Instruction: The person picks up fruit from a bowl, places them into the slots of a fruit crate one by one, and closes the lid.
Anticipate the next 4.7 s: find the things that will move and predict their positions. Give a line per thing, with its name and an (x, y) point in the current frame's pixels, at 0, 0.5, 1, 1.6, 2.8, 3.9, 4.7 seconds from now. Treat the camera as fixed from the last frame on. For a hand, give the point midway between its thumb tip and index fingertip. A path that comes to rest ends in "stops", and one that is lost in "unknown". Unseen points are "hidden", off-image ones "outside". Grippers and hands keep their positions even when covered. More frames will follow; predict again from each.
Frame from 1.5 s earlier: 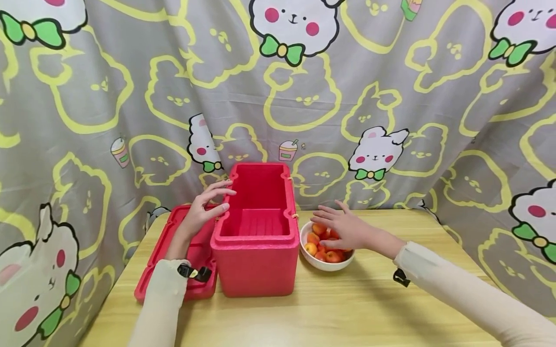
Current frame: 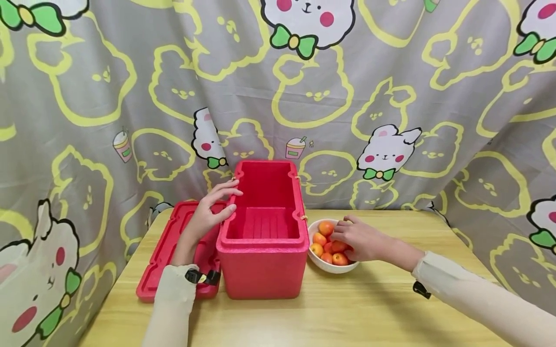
small red-orange fruit: (338, 246) (337, 242) (336, 218) (316, 180) (265, 199) (269, 221) (269, 221)
right hand: (338, 249) (337, 245) (336, 221) (316, 181) (268, 200) (272, 194) (324, 203)

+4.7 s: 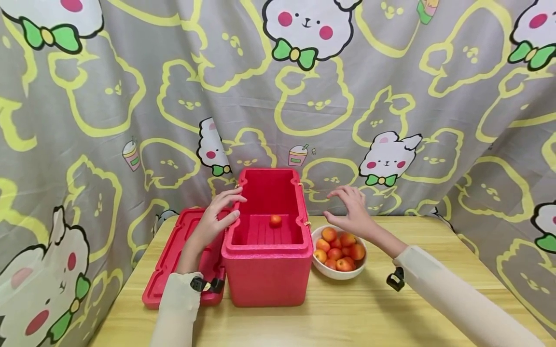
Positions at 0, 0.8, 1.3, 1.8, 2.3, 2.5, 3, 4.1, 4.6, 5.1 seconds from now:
small yellow-orange fruit: (329, 234) (329, 233) (328, 234) (328, 233) (329, 233) (330, 232) (334, 227) (324, 190) (300, 184) (279, 200)
right hand: (327, 208) (332, 237) (330, 238) (329, 238) (331, 237) (332, 236) (335, 231) (325, 192) (302, 187) (281, 202)

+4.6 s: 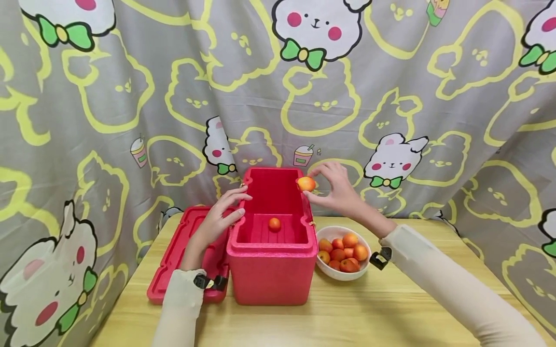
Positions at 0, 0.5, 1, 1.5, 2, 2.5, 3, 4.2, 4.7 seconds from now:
small yellow-orange fruit: (306, 184) (284, 200) (277, 209) (271, 239) hidden hidden hidden hidden hidden
right hand: (308, 187) (286, 202) (278, 213) (274, 212) (275, 212) (276, 209) (303, 201) (350, 241) (352, 244)

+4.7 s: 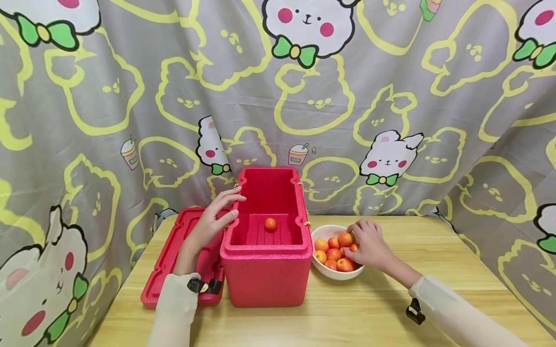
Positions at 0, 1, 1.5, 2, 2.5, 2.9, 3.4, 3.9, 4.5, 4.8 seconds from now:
small orange fruit: (345, 239) (339, 236) (336, 237) (334, 234) (332, 222) (329, 213) (322, 204) (300, 203) (275, 217) (267, 221)
right hand: (348, 243) (340, 241) (336, 241) (333, 238) (333, 223) (330, 214) (322, 204) (300, 202) (277, 214) (270, 218)

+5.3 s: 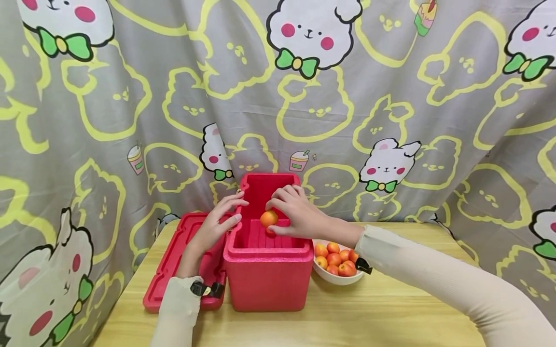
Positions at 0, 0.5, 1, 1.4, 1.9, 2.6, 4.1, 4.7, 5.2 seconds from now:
small red and yellow fruit: (354, 256) (354, 256) (354, 256) (354, 256) (354, 256) (354, 256) (354, 250) (345, 238) (338, 211)
right hand: (269, 221) (270, 220) (273, 220) (282, 214) (310, 206) (343, 234) (353, 253) (344, 241) (338, 214)

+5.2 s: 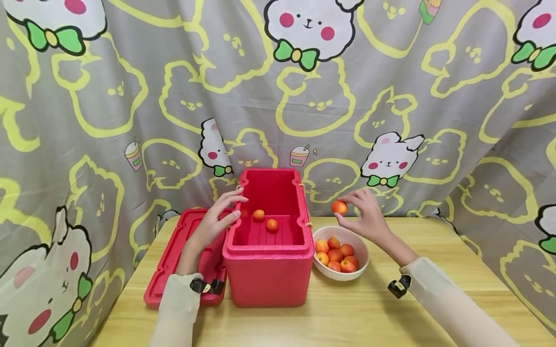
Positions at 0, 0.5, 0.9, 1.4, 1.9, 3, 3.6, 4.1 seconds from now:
small red and yellow fruit: (339, 208) (323, 193) (301, 191) (280, 200) (274, 206) (267, 240) stops
right hand: (339, 210) (322, 194) (299, 194) (278, 203) (271, 209) (270, 210) (280, 204) (303, 201)

